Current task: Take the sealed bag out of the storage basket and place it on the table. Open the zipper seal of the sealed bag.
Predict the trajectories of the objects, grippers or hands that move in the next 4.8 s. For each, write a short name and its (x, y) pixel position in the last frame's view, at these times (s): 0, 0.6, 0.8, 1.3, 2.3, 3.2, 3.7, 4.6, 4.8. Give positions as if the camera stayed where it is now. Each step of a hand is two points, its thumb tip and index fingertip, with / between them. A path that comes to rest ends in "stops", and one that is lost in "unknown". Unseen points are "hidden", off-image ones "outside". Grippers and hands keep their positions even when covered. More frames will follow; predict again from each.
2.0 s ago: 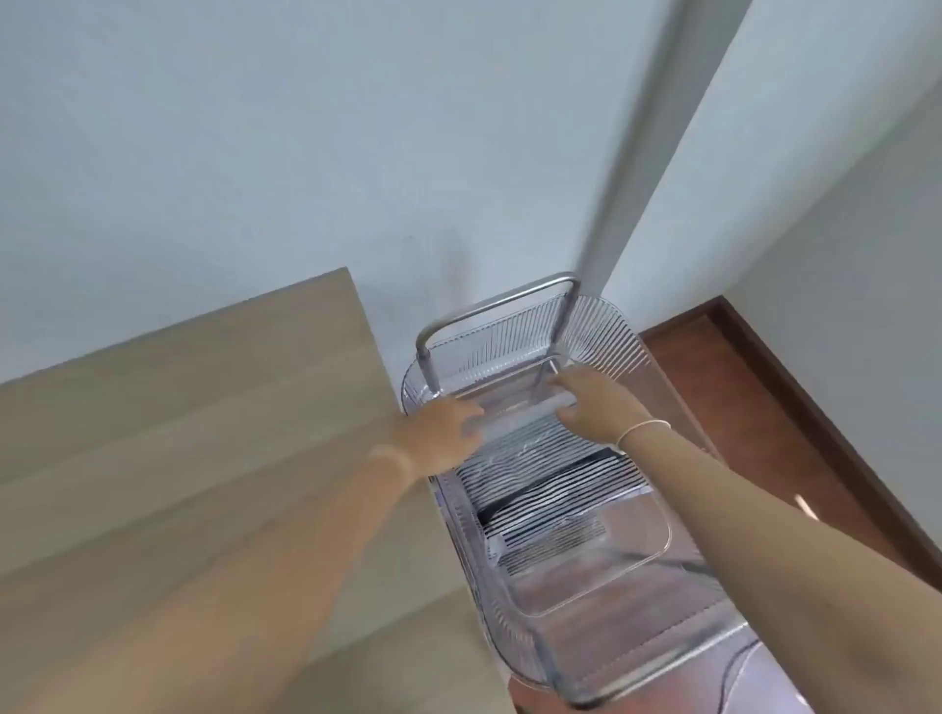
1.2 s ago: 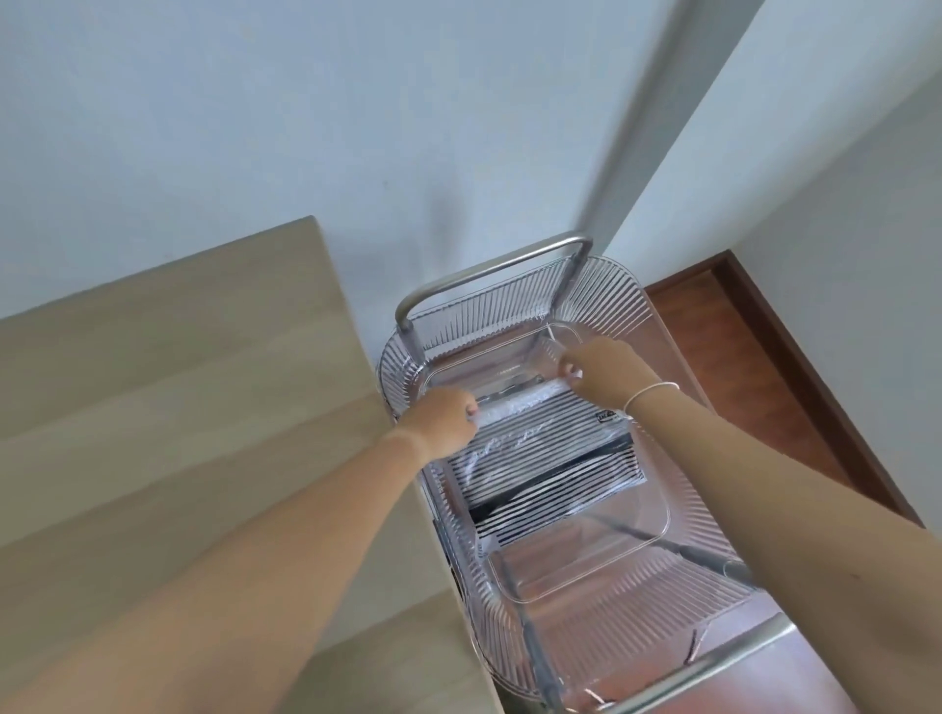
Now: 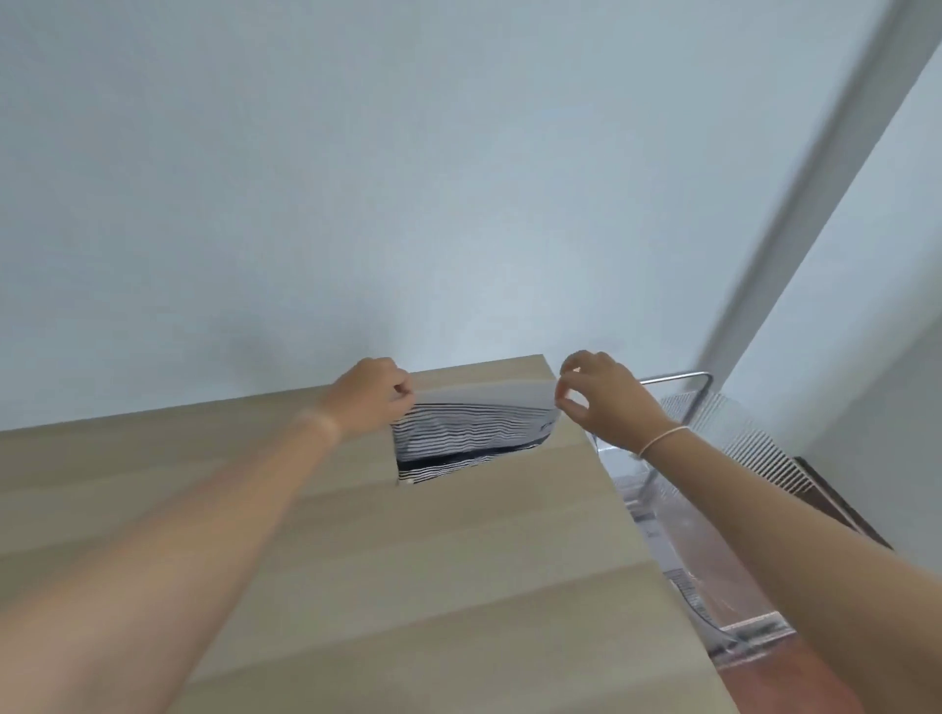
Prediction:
clear zip bag with black seal, stripes and white contents: (474, 430) (328, 465) (322, 459) (328, 529) (335, 542) (327, 536) (301, 530) (277, 537) (288, 534)
left hand: (409, 394)/(402, 403) (231, 433)/(262, 429) (224, 444)/(256, 437) (259, 535)/(268, 525) (274, 530)/(275, 522) (297, 470)/(320, 451) (269, 467)/(291, 454) (260, 461)/(276, 458) (288, 475)/(307, 454)
right hand: (561, 398)/(561, 401) (414, 430)/(411, 429) (411, 429)/(410, 430) (384, 526)/(394, 514) (349, 493)/(354, 491) (339, 457)/(342, 461) (350, 475)/(350, 474) (351, 478)/(345, 482) (327, 471)/(319, 477)

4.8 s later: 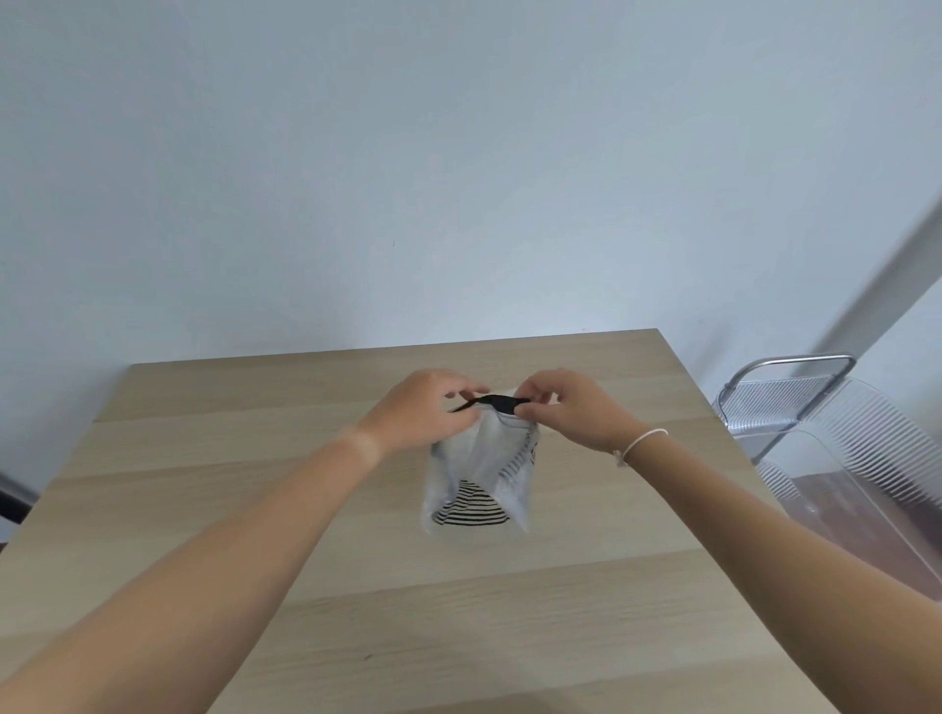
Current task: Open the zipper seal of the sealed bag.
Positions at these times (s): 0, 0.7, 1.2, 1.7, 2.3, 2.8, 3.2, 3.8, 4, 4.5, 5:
clear zip bag with black seal, stripes and white contents: (480, 464) (493, 457) (482, 463) (474, 468) (522, 449) (527, 462) (485, 450) (517, 441) (518, 442) (513, 463) (498, 456)
left hand: (476, 410)/(488, 394) (475, 389)/(474, 399) (465, 386)/(469, 390) (486, 393)/(488, 393) (480, 393)/(476, 404) (503, 391)/(507, 380) (475, 374)/(493, 364) (453, 392)/(466, 389) (458, 398)/(475, 395) (494, 403)/(503, 404) (471, 403)/(481, 403)
right hand: (517, 409)/(515, 412) (529, 387)/(541, 393) (522, 400)/(539, 400) (506, 418)/(519, 417) (542, 394)/(549, 399) (528, 387)/(533, 391) (530, 450)/(514, 430) (533, 406)/(553, 403) (533, 399)/(547, 396) (514, 414)/(529, 413) (531, 444)/(543, 439)

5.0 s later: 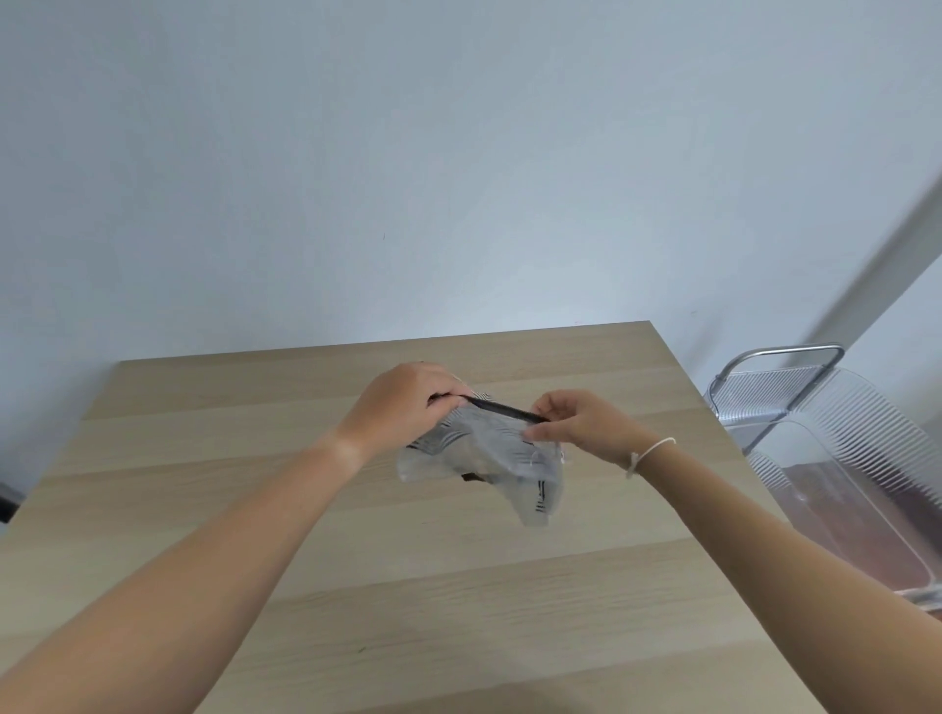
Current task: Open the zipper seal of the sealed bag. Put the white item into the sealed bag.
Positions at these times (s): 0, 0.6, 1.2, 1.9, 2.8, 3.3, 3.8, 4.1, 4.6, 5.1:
clear zip bag with black seal, stripes and white contents: (489, 449) (480, 425) (477, 414) (474, 414) (509, 422) (509, 428) (492, 456) (487, 438) (490, 407) (436, 410)
left hand: (461, 396)/(472, 396) (433, 372)/(442, 371) (424, 371)/(437, 371) (399, 388)/(413, 391) (514, 436)/(510, 428) (490, 418)/(491, 424) (496, 390)/(494, 392) (459, 359)/(461, 374) (401, 320)/(401, 333) (485, 318)/(482, 332)
right hand: (522, 436)/(534, 431) (540, 424)/(555, 431) (543, 381)/(574, 406) (562, 398)/(560, 397) (535, 386)/(536, 377) (518, 395)/(525, 379) (519, 416)/(512, 395) (536, 411)/(526, 401) (576, 406)/(582, 406) (488, 370)/(488, 359)

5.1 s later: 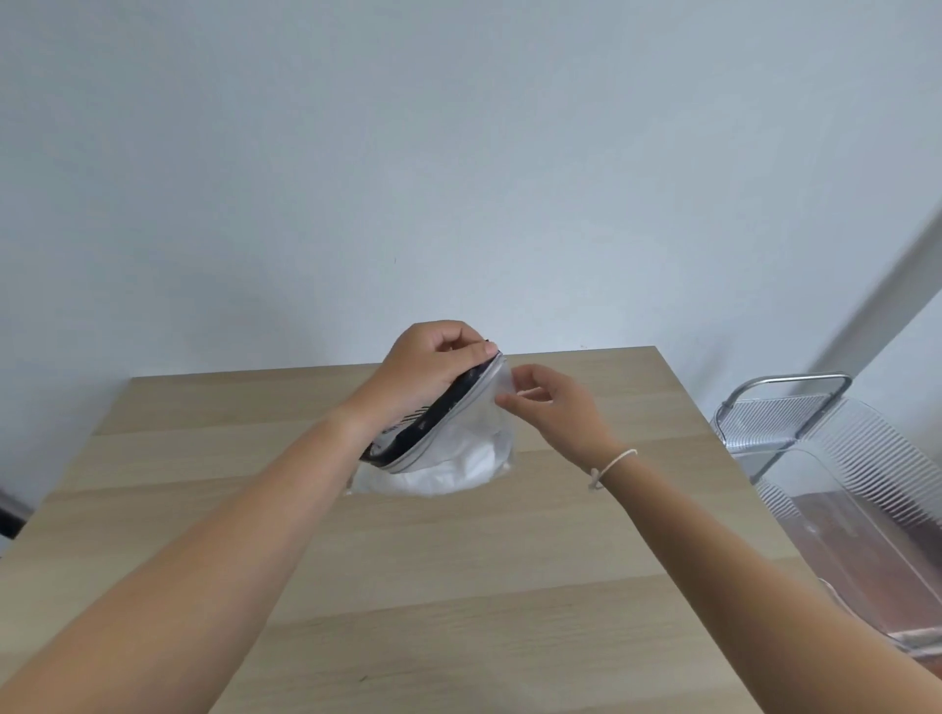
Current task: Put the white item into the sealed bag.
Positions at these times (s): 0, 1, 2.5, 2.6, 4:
clear zip bag with black seal, stripes and white contents: (445, 434) (492, 401) (469, 433) (474, 423) (448, 438)
left hand: (494, 344)/(491, 358) (429, 438)/(424, 407) (436, 428)/(431, 411) (426, 433)/(421, 416) (384, 386)/(397, 394)
right hand: (496, 396)/(497, 384) (545, 363)/(543, 367) (481, 380)/(487, 386) (494, 360)/(497, 373) (540, 423)/(573, 430)

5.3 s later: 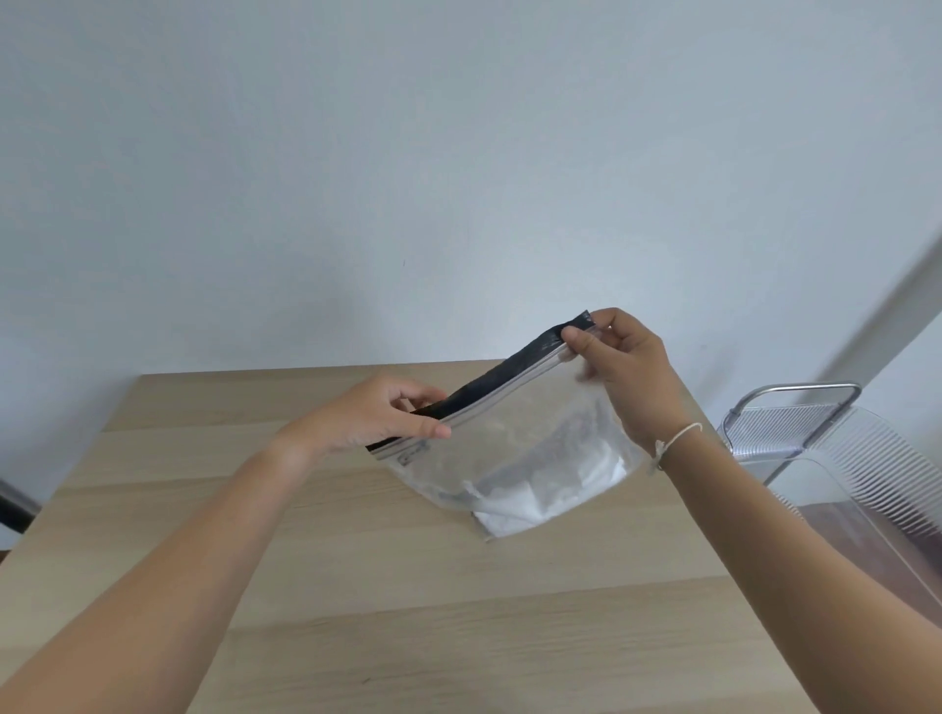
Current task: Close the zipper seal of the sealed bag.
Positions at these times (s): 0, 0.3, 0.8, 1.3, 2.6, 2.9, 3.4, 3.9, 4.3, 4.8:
clear zip bag with black seal, stripes and white contents: (515, 434) (505, 434) (482, 437) (475, 430) (494, 451) stops
left hand: (452, 429)/(461, 410) (431, 408)/(440, 403) (457, 392)/(467, 377) (488, 386)/(491, 379) (504, 375)/(498, 384) (504, 384)/(504, 380) (503, 383)/(499, 387) (501, 387)/(501, 390) (503, 398)/(499, 394) (499, 402)/(489, 410)
right hand: (563, 329)/(579, 330) (550, 391)/(543, 382) (525, 391)/(514, 395) (521, 366)/(512, 362) (518, 362)/(522, 358) (518, 363)/(523, 360) (518, 362)/(522, 362) (518, 366)/(521, 368) (525, 353)/(528, 360) (524, 347)/(534, 359)

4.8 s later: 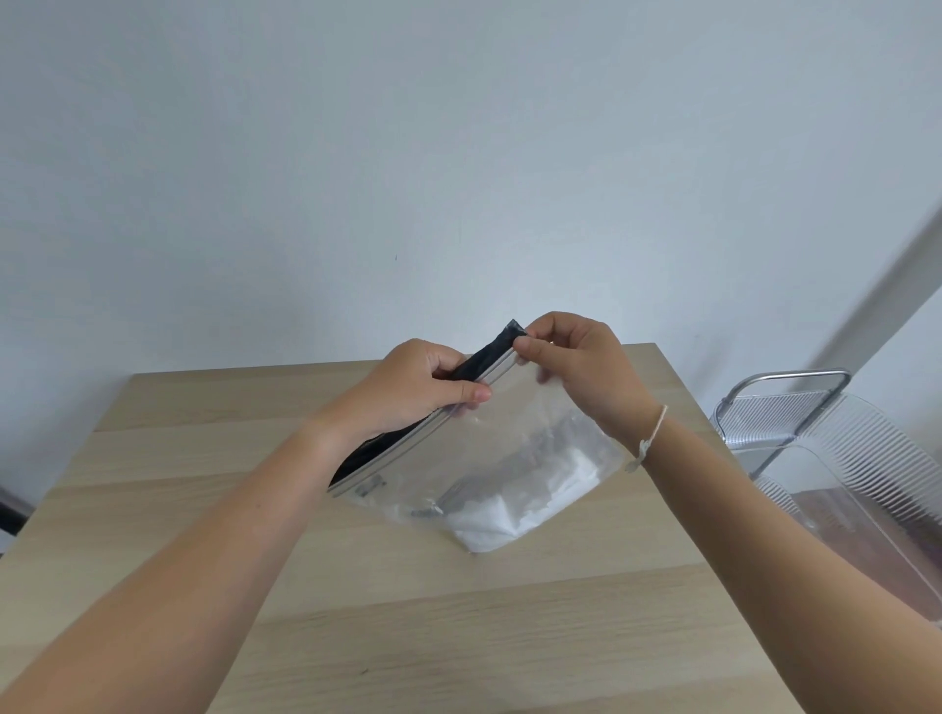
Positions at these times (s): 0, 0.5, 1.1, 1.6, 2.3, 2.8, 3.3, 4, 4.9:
left hand: (490, 393)/(480, 401) (486, 403)/(487, 399) (488, 405)/(475, 413) (485, 409)/(466, 416) (483, 409)/(472, 414) (486, 409)/(473, 416) (478, 418)/(464, 416) stops
right hand: (513, 338)/(523, 349) (528, 329)/(531, 342) (512, 361)/(522, 370) (505, 363)/(517, 369) (508, 378)/(514, 379) (512, 380)/(521, 380) (527, 366)/(536, 371) (527, 374)/(531, 375) (529, 377)/(534, 377)

